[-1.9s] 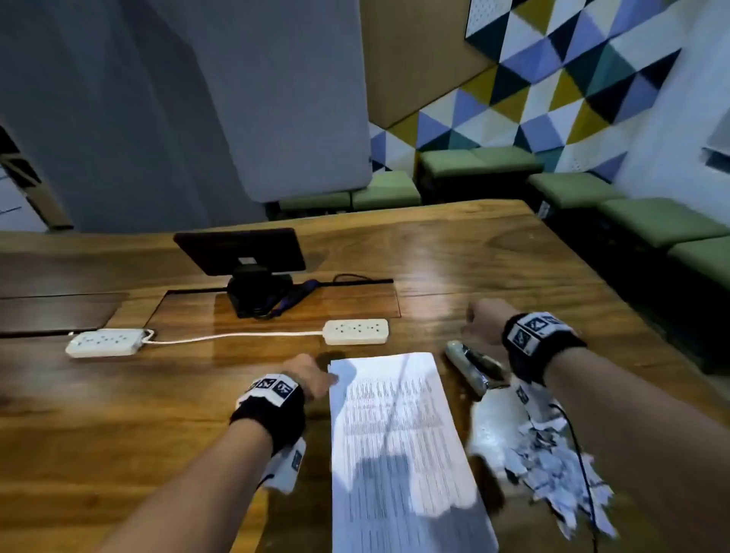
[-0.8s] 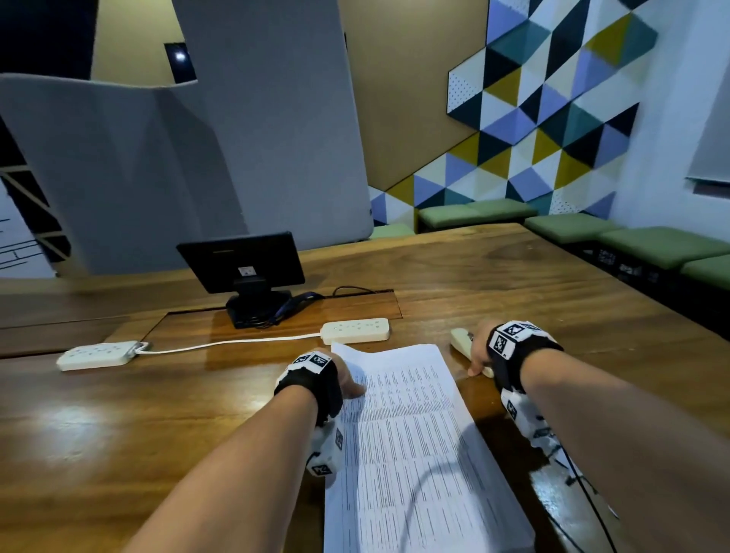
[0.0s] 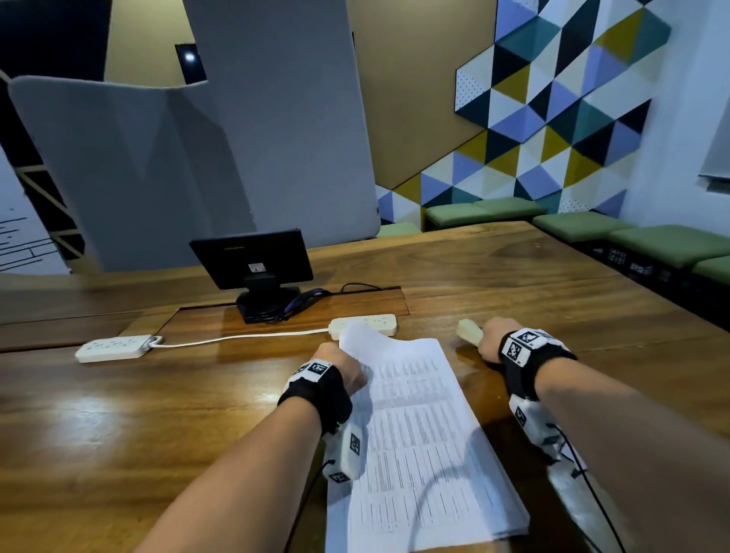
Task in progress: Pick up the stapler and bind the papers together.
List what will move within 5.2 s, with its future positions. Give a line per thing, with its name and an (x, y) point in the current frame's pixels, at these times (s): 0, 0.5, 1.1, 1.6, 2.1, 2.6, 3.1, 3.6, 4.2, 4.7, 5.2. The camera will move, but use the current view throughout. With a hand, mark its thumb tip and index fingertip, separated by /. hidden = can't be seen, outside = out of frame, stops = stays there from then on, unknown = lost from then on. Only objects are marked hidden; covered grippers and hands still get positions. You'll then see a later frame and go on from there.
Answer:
beige stapler: (473, 335) (423, 268) (373, 286) (367, 289) (361, 289) (419, 263) (483, 346) (505, 343) stops
stack of printed papers: (416, 428) (412, 424) (407, 426) (406, 429) (402, 434) (412, 432) (411, 432) (414, 430) (409, 438) stops
left hand: (366, 376)/(355, 365) (361, 335)/(365, 331) (353, 338)/(360, 330) (357, 335)/(362, 328) (355, 322)/(352, 320) (345, 348)/(344, 362) (340, 355)/(339, 370) (350, 361)/(338, 360) (579, 515)/(557, 499) (630, 552)/(577, 505) outside/(582, 520)
right hand: (482, 345)/(486, 349) (403, 289)/(409, 264) (364, 316)/(354, 295) (357, 319)/(352, 303) (348, 316)/(351, 299) (394, 279)/(409, 280) (467, 354)/(493, 355) (446, 372)/(455, 368) outside outside outside

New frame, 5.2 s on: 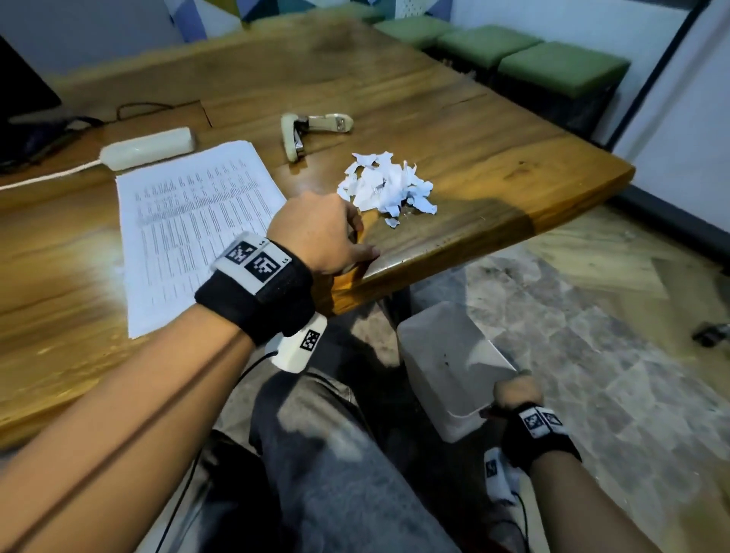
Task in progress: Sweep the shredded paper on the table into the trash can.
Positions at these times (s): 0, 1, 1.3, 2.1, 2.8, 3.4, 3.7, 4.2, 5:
pile of shredded paper: (386, 186) (386, 186) (386, 186) (383, 172) (389, 180) (390, 177) (388, 178) (403, 186) (403, 184)
white plastic trash can: (454, 368) (461, 359) (461, 349) (446, 333) (445, 337) (439, 342) (443, 340) (450, 328) (446, 336)
left hand: (386, 246)/(358, 238) (378, 184)/(372, 181) (391, 214)/(383, 218) (410, 218)/(429, 232) (391, 234)/(391, 244) (398, 234)/(393, 251) (430, 243)/(450, 248) (395, 215)/(392, 221) (404, 217)/(404, 225)
right hand: (484, 383)/(501, 385) (552, 360)/(524, 349) (549, 347)/(524, 335) (517, 329)/(501, 317) (516, 330)/(501, 321) (510, 335)/(492, 326) (510, 335)/(493, 322) (516, 325)/(504, 318) (516, 329)/(502, 319)

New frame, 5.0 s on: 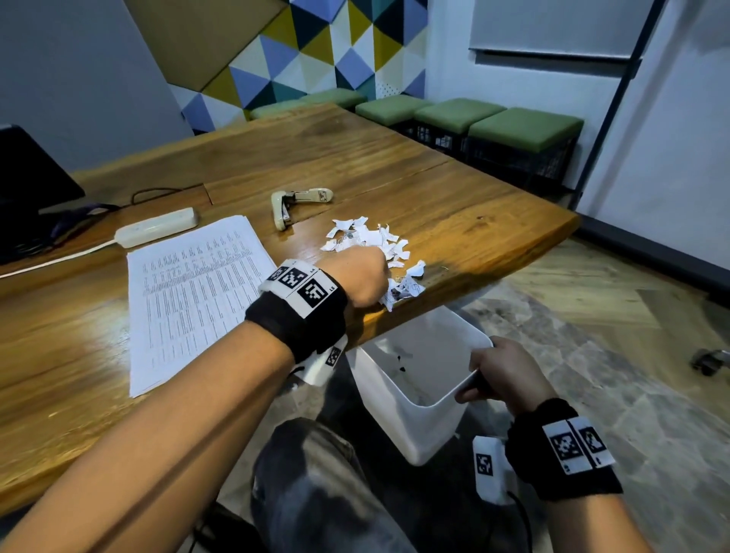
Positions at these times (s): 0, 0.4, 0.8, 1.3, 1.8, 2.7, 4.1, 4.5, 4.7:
pile of shredded paper: (374, 247) (356, 232) (363, 237) (368, 241) (368, 241) (368, 241) (389, 254) (396, 269) (397, 269)
white plastic trash can: (419, 380) (421, 379) (422, 375) (429, 375) (421, 377) (427, 380) (424, 366) stops
left hand: (372, 277)/(375, 283) (386, 260)/(417, 262) (408, 279)/(429, 288) (433, 281)/(440, 286) (375, 306)/(383, 310) (409, 309)/(413, 313) (368, 220)/(378, 235) (378, 237)/(400, 245) (397, 235)/(423, 244)
right hand: (485, 370)/(472, 361) (483, 367)/(467, 360) (484, 366)/(471, 357) (489, 366)/(474, 357) (484, 369)/(467, 359) (482, 367)/(467, 359) (474, 360)/(463, 343) (481, 360)/(466, 348) (481, 364)/(466, 353)

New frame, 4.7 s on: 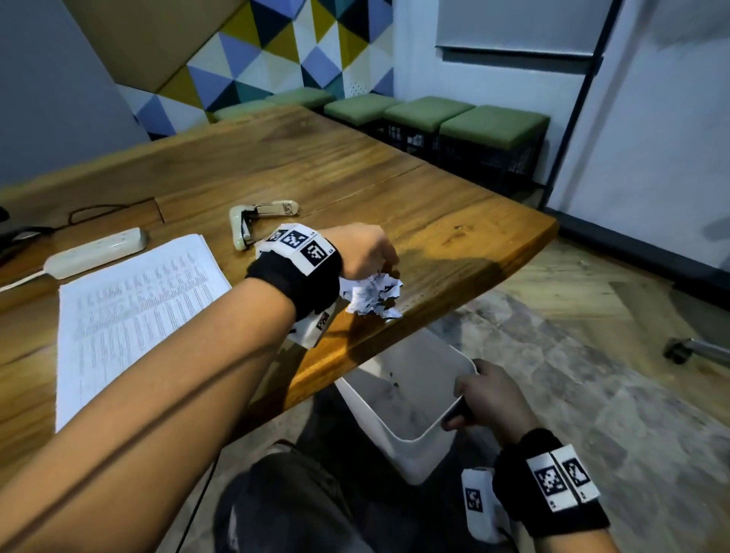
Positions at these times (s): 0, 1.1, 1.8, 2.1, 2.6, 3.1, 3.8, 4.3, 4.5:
pile of shredded paper: (372, 293) (342, 271) (343, 279) (333, 278) (328, 278) (351, 277) (364, 306) (364, 309) (358, 307)
left hand: (370, 256)/(399, 263) (363, 297)/(373, 283) (358, 314)/(384, 321) (364, 312)/(405, 304) (382, 309)/(430, 302) (317, 278)/(318, 289) (356, 280)/(366, 288) (390, 277)/(383, 279) (342, 259)/(362, 259)

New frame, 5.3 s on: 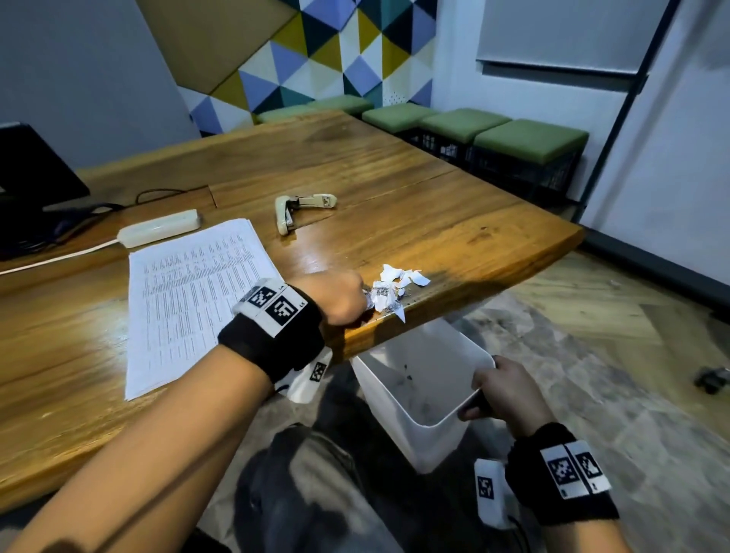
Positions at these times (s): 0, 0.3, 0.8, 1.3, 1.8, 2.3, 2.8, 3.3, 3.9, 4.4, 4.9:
pile of shredded paper: (392, 291) (406, 290) (418, 293) (423, 290) (427, 287) (407, 306) (396, 307) (421, 415) (423, 412) (422, 410) (417, 444)
white plastic trash can: (423, 390) (424, 393) (422, 391) (430, 392) (428, 387) (426, 387) (421, 392) (426, 399) (423, 395) (425, 392) (427, 408)
left hand: (348, 297)/(350, 313) (381, 310)/(382, 324) (388, 289)/(400, 284) (410, 296)/(446, 293) (405, 289)/(396, 304) (418, 279)/(427, 293) (366, 279)/(378, 283) (399, 311)/(426, 297) (364, 276)/(373, 262) (383, 311)/(387, 285) (413, 363)/(437, 322)

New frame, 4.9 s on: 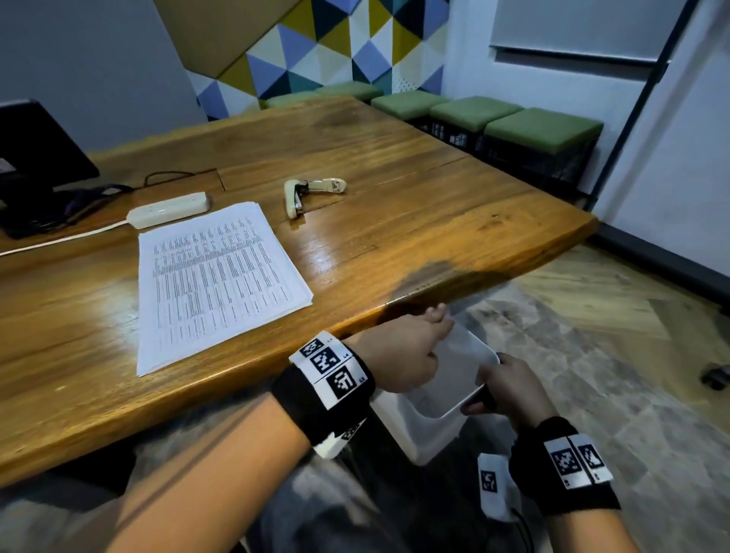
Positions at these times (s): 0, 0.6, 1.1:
pile of shredded paper: (423, 429) (416, 460) (407, 479)
white plastic trash can: (433, 393) (418, 431) (416, 453)
left hand: (422, 347)/(447, 307) (393, 386)/(386, 376) (396, 425)/(390, 436)
right hand: (487, 381)/(477, 377) (462, 453)/(468, 460) (451, 485)/(465, 476)

